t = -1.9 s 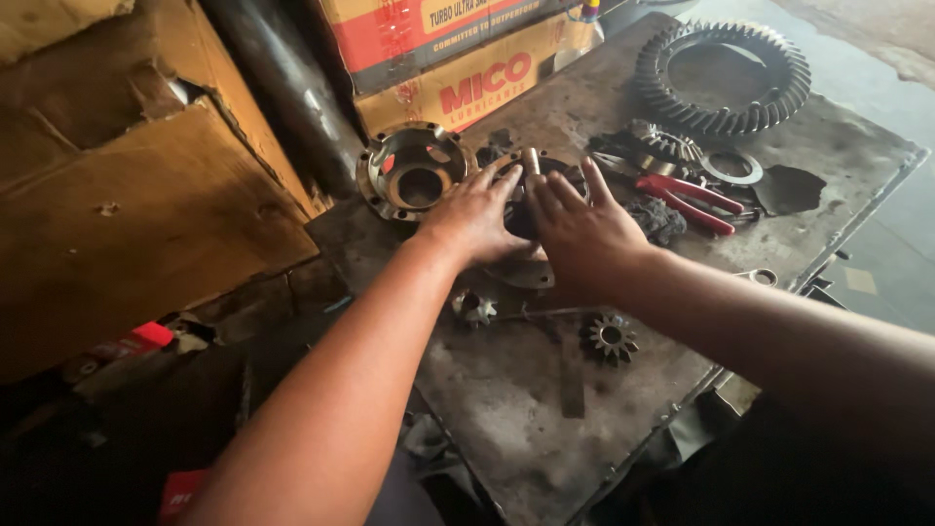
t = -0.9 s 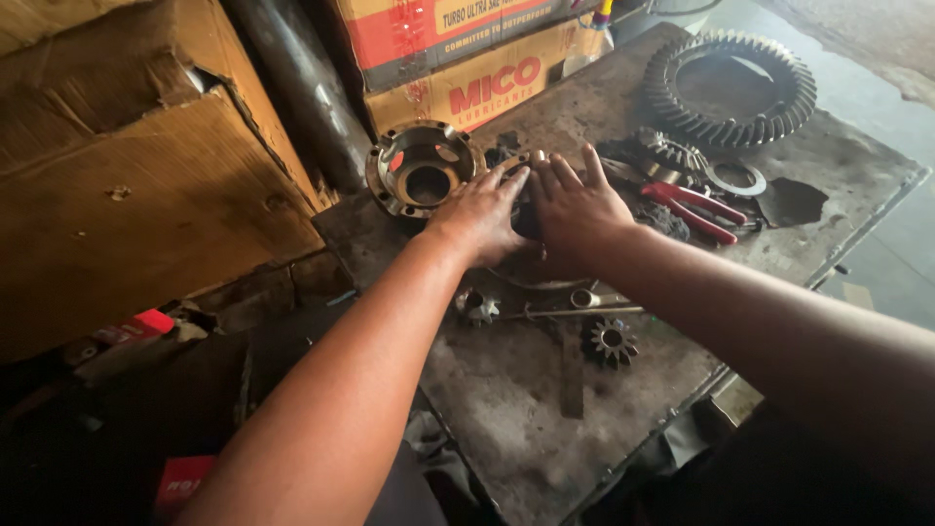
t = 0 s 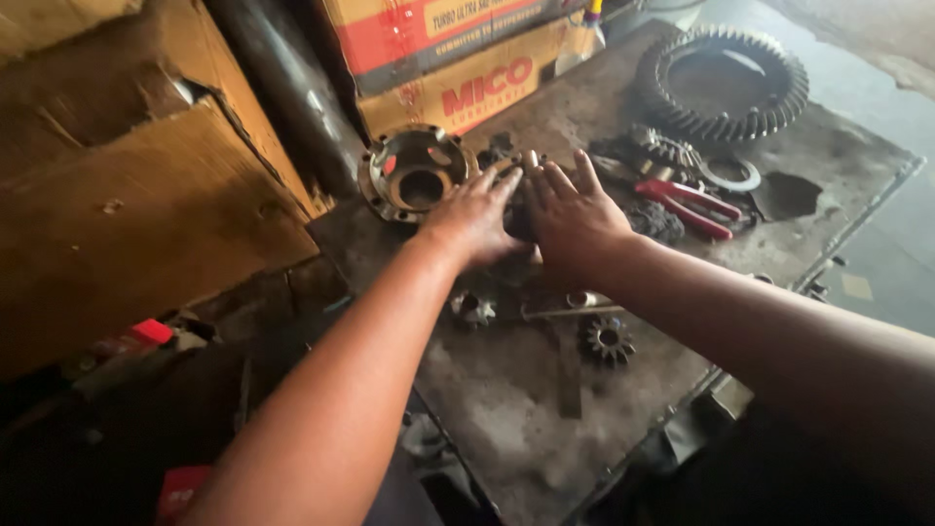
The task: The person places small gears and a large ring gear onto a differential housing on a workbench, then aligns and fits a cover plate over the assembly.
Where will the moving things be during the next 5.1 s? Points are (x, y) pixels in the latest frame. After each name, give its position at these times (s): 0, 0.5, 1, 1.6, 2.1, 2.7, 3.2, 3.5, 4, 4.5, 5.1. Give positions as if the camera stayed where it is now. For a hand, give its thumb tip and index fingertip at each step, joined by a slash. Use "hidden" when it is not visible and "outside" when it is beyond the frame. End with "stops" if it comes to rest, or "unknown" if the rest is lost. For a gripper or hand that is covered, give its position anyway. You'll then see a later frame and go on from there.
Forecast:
right hand: (527, 280)/(529, 175) (544, 301)/(538, 188) (538, 291)/(531, 176) (539, 295)/(537, 180) (528, 271)/(527, 163) (538, 304)/(540, 188) (532, 309)/(539, 192) (535, 298)/(540, 184) (545, 304)/(537, 183) (542, 277)/(534, 169) (543, 279)/(534, 174)

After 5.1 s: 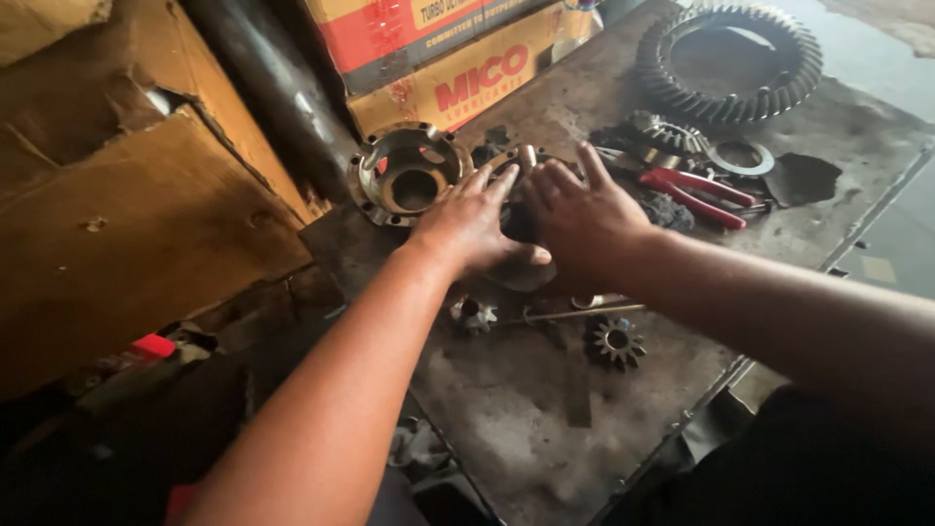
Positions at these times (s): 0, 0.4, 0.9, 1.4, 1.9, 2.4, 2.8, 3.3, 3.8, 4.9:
left hand: (540, 261)/(508, 159) (544, 268)/(508, 161) (544, 255)/(511, 154) (522, 246)/(506, 152) (525, 250)/(505, 156) stops
right hand: (543, 284)/(529, 174) (541, 277)/(527, 168) (530, 278)/(526, 167) (523, 263)/(523, 165) (511, 268)/(526, 156) (532, 280)/(530, 169) (535, 294)/(531, 176) (530, 269)/(525, 159) (537, 296)/(532, 182) (524, 308)/(529, 186)

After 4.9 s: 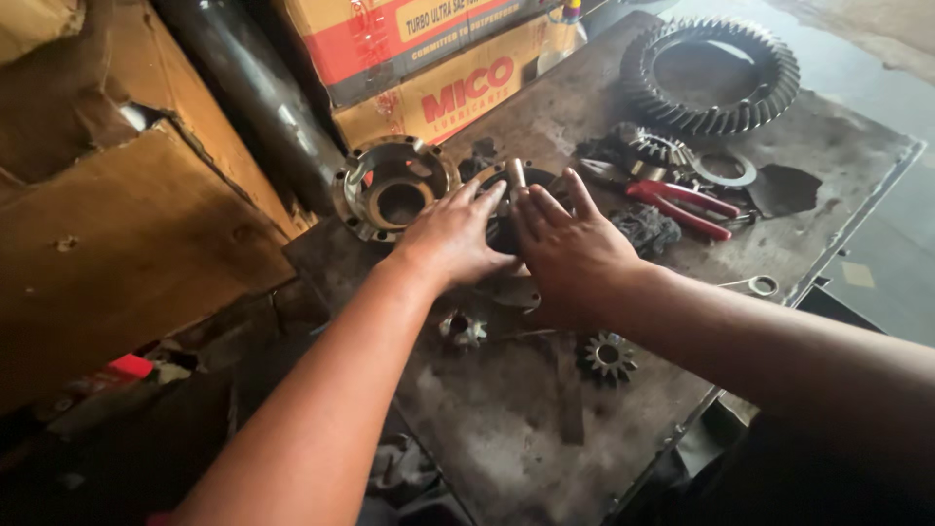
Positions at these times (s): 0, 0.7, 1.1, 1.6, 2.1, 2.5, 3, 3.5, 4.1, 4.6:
right hand: (520, 321)/(524, 200) (524, 322)/(527, 202) (540, 318)/(526, 202) (524, 307)/(517, 190) (528, 297)/(520, 179) (526, 293)/(519, 177) (525, 329)/(519, 213) (520, 296)/(518, 185) (528, 306)/(523, 192) (528, 332)/(527, 205)

